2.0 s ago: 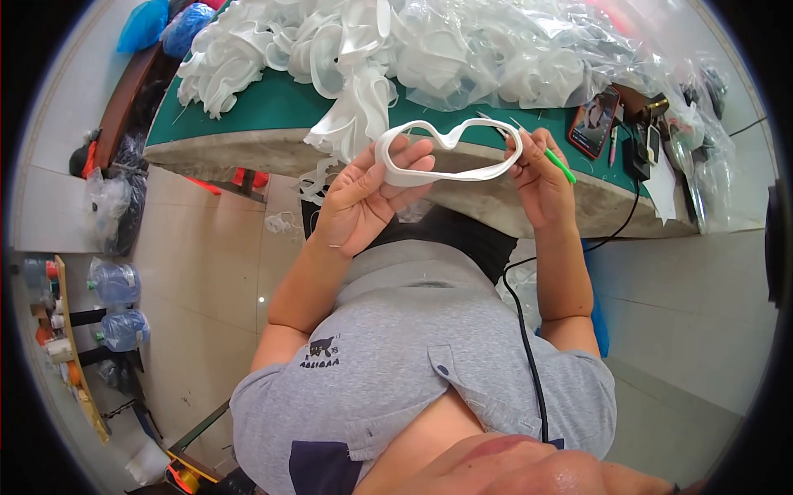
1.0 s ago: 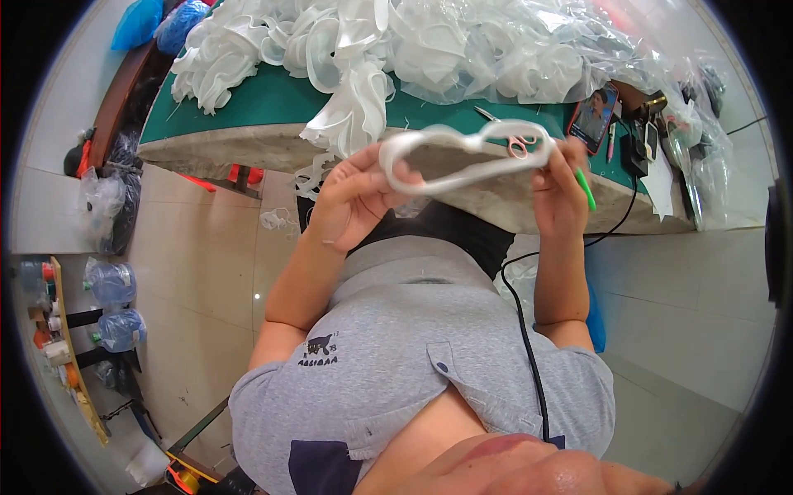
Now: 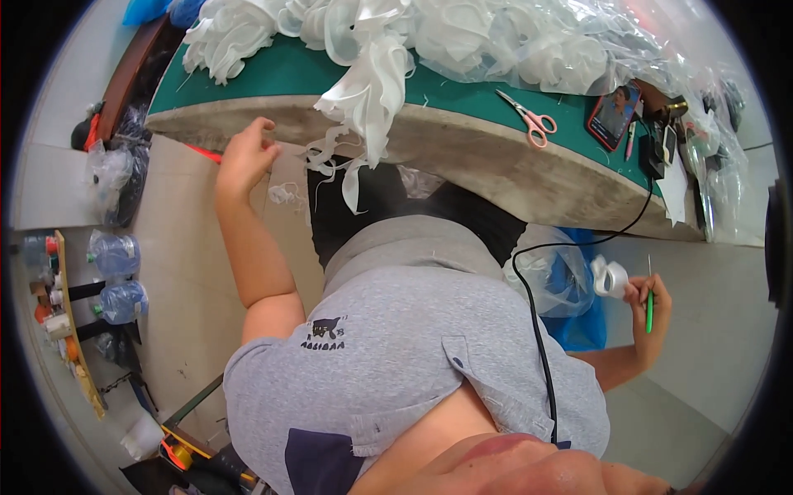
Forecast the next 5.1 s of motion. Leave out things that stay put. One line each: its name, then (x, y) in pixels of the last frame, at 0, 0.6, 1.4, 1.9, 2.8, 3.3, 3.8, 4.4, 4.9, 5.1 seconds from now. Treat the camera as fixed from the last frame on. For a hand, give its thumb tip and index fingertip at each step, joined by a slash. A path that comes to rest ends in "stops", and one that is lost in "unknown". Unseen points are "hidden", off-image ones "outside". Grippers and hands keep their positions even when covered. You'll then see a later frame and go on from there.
white silicone goggle gasket: (610, 277) (571, 288) hidden hidden hidden hidden hidden hidden hidden hidden
green-handled trimming tool: (649, 308) (608, 294) (589, 219) (423, 132) (545, 155) (548, 156) (556, 155) (525, 159) (470, 132) (468, 142)
white molded sheet of joined gaskets: (368, 94) (379, 102) (366, 76) (399, 70) (430, 98) (429, 98) (445, 103) (420, 103) (395, 102) (392, 104)
left hand: (284, 143)/(275, 129) (260, 156)/(253, 158) (325, 84)/(319, 70) (320, 89)/(355, 76) (289, 92)/(271, 80) (353, 122)/(343, 124) (376, 125)/(379, 124) (399, 154)/(392, 118) (395, 159)/(394, 137) (392, 160)/(393, 140)
right hand: (632, 285)/(646, 300) (590, 290)/(602, 292) (558, 200)/(580, 211) (406, 131)/(415, 110) (526, 109)/(548, 132) (531, 119)/(551, 138) (537, 121)/(556, 140) (491, 135)/(502, 125) (428, 147)/(426, 142) (425, 152)/(423, 143)

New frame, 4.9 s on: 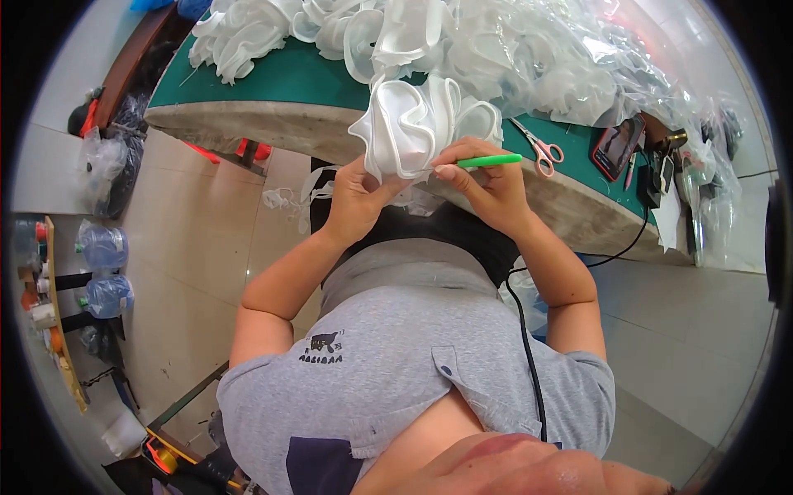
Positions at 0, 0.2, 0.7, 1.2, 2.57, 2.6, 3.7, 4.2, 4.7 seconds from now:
green-handled trimming tool: (486, 161) (484, 172) (554, 103) (562, 169) (506, 168) (506, 167) (483, 198) (530, 216) (507, 210)
white molded sheet of joined gaskets: (416, 126) (414, 128) (434, 136) (424, 133) (409, 126) (408, 126) (421, 133) (433, 142) (440, 141)
left hand: (406, 181)/(407, 158) (403, 181)/(405, 161) (406, 205)/(409, 174) (388, 152)/(398, 142) (414, 216)/(418, 195) (419, 212)/(425, 193) (402, 181)/(417, 163) (401, 171)/(430, 152) (411, 184)/(426, 173)
right hand: (443, 173)/(441, 167) (440, 178)/(439, 169) (515, 72)/(507, 60) (516, 130)/(509, 125) (472, 181)/(472, 177) (473, 178)/(472, 174) (459, 180)/(475, 175) (496, 187)/(516, 193) (481, 173)/(499, 183)

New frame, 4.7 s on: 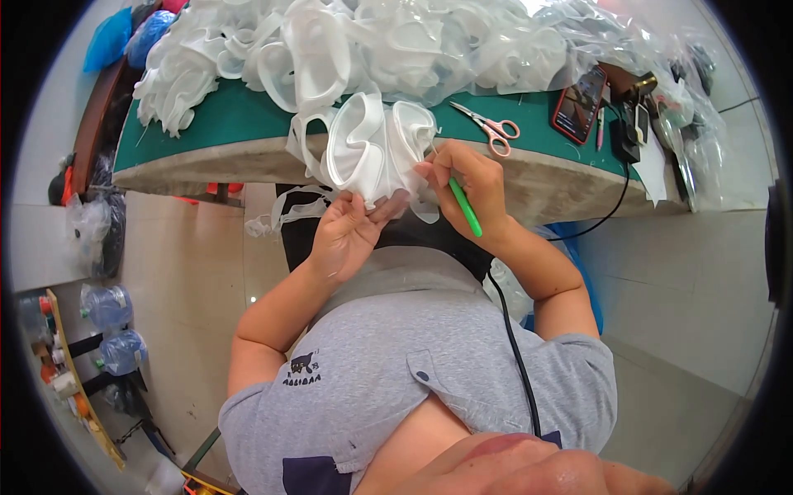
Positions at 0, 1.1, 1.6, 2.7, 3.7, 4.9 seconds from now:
green-handled trimming tool: (463, 204) (482, 142) (481, 190) (413, 214) (650, 153) (486, 185)
white molded sheet of joined gaskets: (378, 148) (373, 153) (363, 152) (356, 151) (386, 143) (388, 160)
left hand: (358, 199)/(372, 184) (364, 209)/(361, 176) (328, 200)/(326, 175) (345, 199)/(339, 171) (362, 140)/(363, 110) (408, 215)/(403, 174)
right hand: (429, 171)/(448, 178) (460, 109)/(470, 112) (449, 179)/(452, 164) (384, 175)/(369, 161) (634, 128)/(625, 111) (438, 199)/(434, 193)

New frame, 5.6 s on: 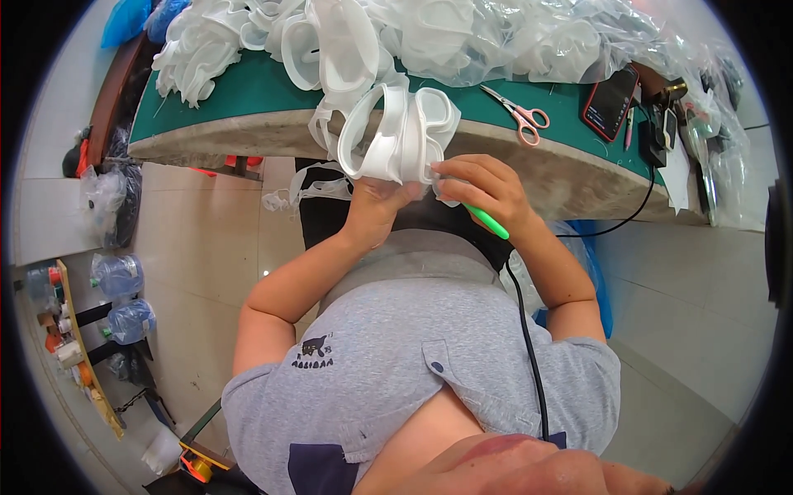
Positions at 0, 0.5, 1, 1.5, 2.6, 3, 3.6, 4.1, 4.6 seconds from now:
green-handled trimming tool: (486, 219) (493, 204) (497, 214) (473, 215) (479, 136) (460, 152) (502, 201) (488, 196) (497, 184)
white molded sheet of joined gaskets: (399, 134) (401, 131) (403, 135) (399, 132) (412, 118) (429, 127) (438, 136) (437, 134) (412, 135)
left hand: (417, 187)/(411, 147) (413, 181)/(419, 142) (421, 174)/(416, 139) (425, 177)/(412, 138) (420, 166)/(428, 145) (428, 124)/(440, 101) (420, 116)/(440, 102) (421, 122)/(441, 89) (425, 83)/(423, 90)
right hand: (447, 196)/(448, 184) (446, 190)/(446, 181) (449, 195)/(451, 185) (453, 184)/(451, 175) (462, 117)/(459, 102) (457, 126)/(456, 108) (486, 161)/(490, 157) (471, 153)/(475, 146) (463, 132)/(474, 129)

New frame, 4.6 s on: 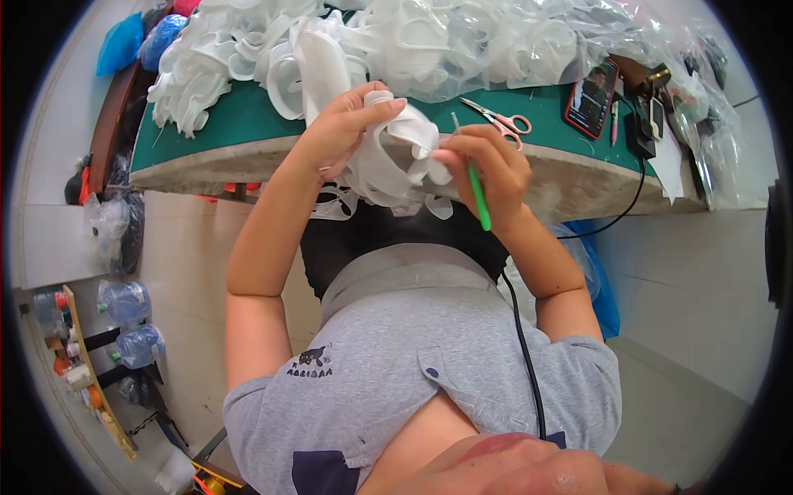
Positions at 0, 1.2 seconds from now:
green-handled trimming tool: (477, 193) (502, 180)
white molded sheet of joined gaskets: (392, 153) (406, 140)
left hand: (400, 102)/(400, 108) (402, 111)/(414, 96)
right hand: (440, 146)/(450, 142) (463, 149)/(454, 131)

